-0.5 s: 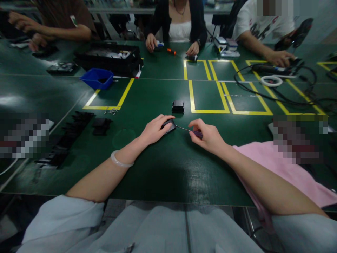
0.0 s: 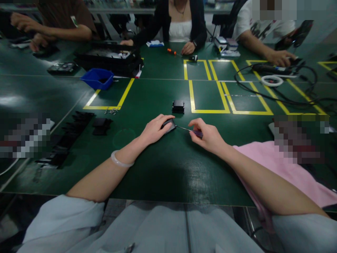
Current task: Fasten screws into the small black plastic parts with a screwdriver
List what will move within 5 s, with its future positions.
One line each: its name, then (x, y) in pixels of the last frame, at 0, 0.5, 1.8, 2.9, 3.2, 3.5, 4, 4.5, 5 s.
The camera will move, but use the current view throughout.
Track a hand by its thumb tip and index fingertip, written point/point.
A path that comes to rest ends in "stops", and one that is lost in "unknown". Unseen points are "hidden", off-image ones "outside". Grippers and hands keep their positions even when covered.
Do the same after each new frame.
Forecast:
right hand: (191, 133)/(189, 127) (191, 133)/(189, 127) (191, 130)/(189, 128) (189, 133)/(188, 129) (188, 134)/(188, 130) (188, 135)/(188, 132) (188, 135)/(187, 134) (189, 132)/(190, 130) (190, 130)/(192, 131)

